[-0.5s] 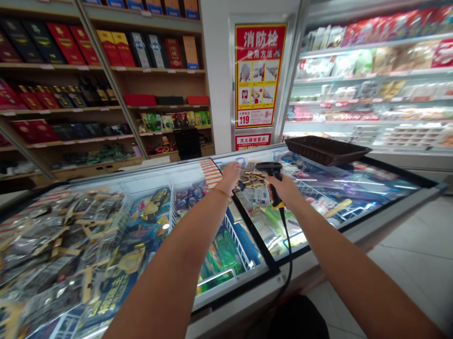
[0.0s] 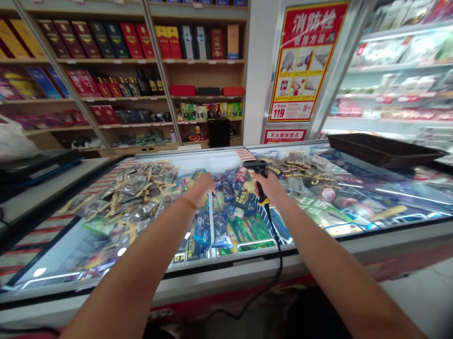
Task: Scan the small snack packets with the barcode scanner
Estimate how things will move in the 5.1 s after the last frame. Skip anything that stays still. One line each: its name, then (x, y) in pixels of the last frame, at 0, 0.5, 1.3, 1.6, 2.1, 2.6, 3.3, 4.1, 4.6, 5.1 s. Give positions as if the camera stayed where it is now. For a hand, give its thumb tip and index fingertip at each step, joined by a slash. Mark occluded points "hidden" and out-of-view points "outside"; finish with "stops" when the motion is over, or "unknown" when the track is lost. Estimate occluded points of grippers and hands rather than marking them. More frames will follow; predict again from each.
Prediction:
black and yellow barcode scanner: (258, 171) (254, 182) (250, 183) (245, 186) (241, 190) (241, 188) (322, 165) (306, 164) (248, 176) (251, 182)
small clear snack packet with tan edges: hidden hidden (215, 178) (211, 174) (212, 175) (211, 175) (262, 159) hidden hidden hidden
left hand: (214, 186)/(212, 183) (210, 190)/(211, 187) (214, 180)/(210, 176) (211, 182)/(207, 173) (212, 182)/(207, 175) (211, 182)/(207, 175) (265, 162)/(257, 157) (270, 161)/(269, 155) (192, 208)/(188, 200) (199, 219)/(203, 215)
right hand: (252, 175)/(258, 177) (247, 186)/(252, 188) (244, 188)/(249, 190) (239, 193)/(245, 194) (237, 199)/(242, 199) (238, 196)/(241, 197) (312, 170)/(319, 174) (298, 168)/(304, 171) (241, 181)/(247, 184) (244, 186)/(251, 188)

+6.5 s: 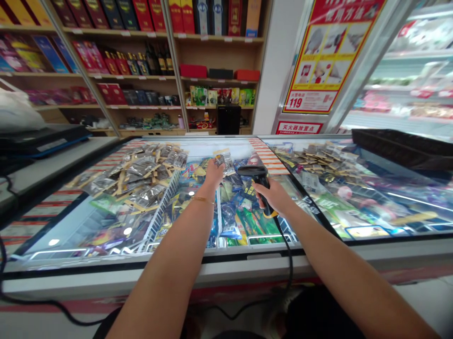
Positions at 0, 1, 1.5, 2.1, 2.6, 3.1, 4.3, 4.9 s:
black and yellow barcode scanner: (257, 177) (258, 177) (327, 155) (377, 155) (298, 155) (260, 165) (254, 176) (254, 175)
small clear snack packet with tan edges: hidden (224, 163) (260, 152) (319, 148) hidden hidden hidden hidden
right hand: (251, 185)/(256, 188) (252, 185)/(257, 186) (315, 160)/(321, 165) (363, 156)/(370, 161) (289, 159)/(295, 163) (253, 170)/(259, 174) (249, 184)/(252, 186) (249, 185)/(254, 187)

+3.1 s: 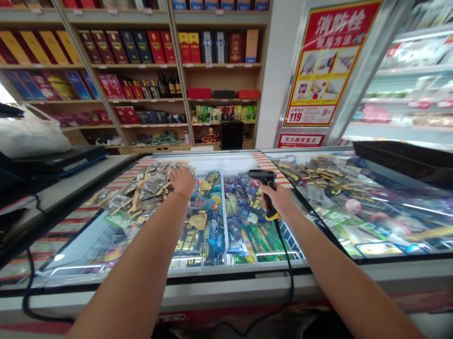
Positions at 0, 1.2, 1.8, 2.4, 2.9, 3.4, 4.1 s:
black and yellow barcode scanner: (265, 181) (260, 191) (260, 191) (289, 179) (413, 187) (326, 180) (271, 184)
small clear snack packet with tan edges: hidden (230, 177) (229, 177) (239, 177) (335, 192) hidden hidden
left hand: (190, 175)/(185, 171) (229, 178)/(228, 179) (229, 178)/(229, 178) (241, 180)/(236, 174) (340, 190)/(325, 183) (265, 178)/(257, 170) (185, 167)/(181, 163)
right hand: (258, 186)/(264, 189) (256, 200)/(258, 202) (256, 200)/(260, 202) (284, 187)/(287, 190) (393, 191)/(402, 198) (317, 184)/(324, 189) (263, 190)/(269, 194)

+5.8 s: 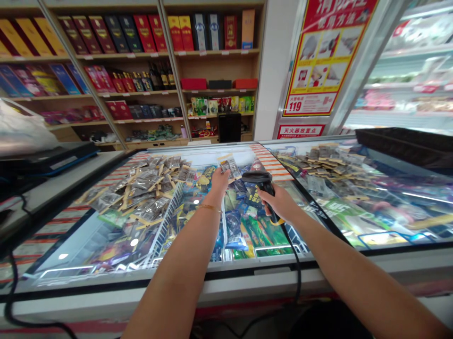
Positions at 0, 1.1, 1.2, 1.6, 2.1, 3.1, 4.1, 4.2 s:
black and yellow barcode scanner: (262, 184) (281, 174) (306, 173) (385, 176) (316, 173) (255, 183) (247, 186) (247, 186)
small clear snack packet with tan edges: hidden hidden (257, 171) (317, 183) hidden hidden hidden hidden
right hand: (257, 192)/(262, 194) (274, 181)/(279, 186) (299, 180)/(305, 185) (369, 181)/(378, 186) (307, 179)/(314, 184) (249, 189)/(253, 191) (242, 197)/(247, 197) (242, 197)/(247, 197)

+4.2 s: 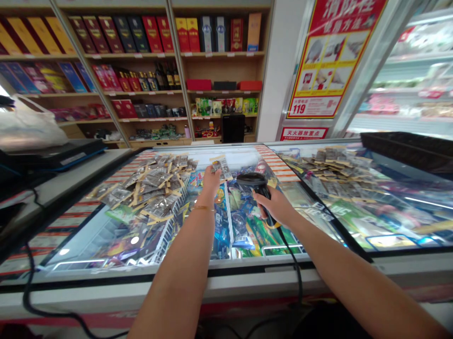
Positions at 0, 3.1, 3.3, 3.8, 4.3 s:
black and yellow barcode scanner: (256, 186) (266, 177) (267, 177) (268, 176) (262, 182)
small clear snack packet with tan edges: hidden hidden hidden (218, 160) (227, 167)
left hand: (219, 171)/(217, 168) (173, 180)/(149, 169) (172, 184)/(155, 166) (220, 163)/(214, 160) (229, 169)/(223, 166)
right hand: (252, 195)/(256, 196) (259, 181)/(265, 186) (259, 181)/(265, 186) (261, 183)/(265, 186) (255, 191)/(261, 191)

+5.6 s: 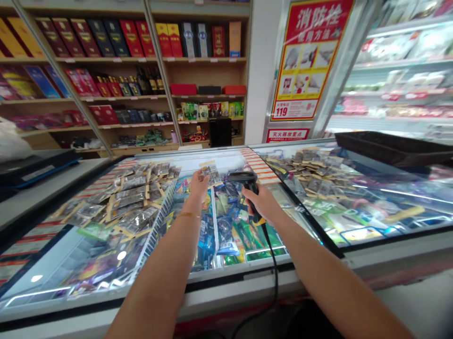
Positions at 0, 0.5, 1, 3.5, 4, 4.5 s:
black and yellow barcode scanner: (247, 183) (347, 177) (364, 181) (233, 193) (234, 191) (300, 173)
small clear snack packet with tan edges: hidden (280, 179) (310, 182) hidden hidden hidden
small clear snack packet with tan edges: hidden hidden hidden hidden (201, 178) (244, 178)
right hand: (242, 192)/(246, 193) (334, 182)/(342, 186) (351, 184)/(359, 189) (228, 204)/(233, 203) (230, 201)/(234, 202) (291, 179)/(297, 183)

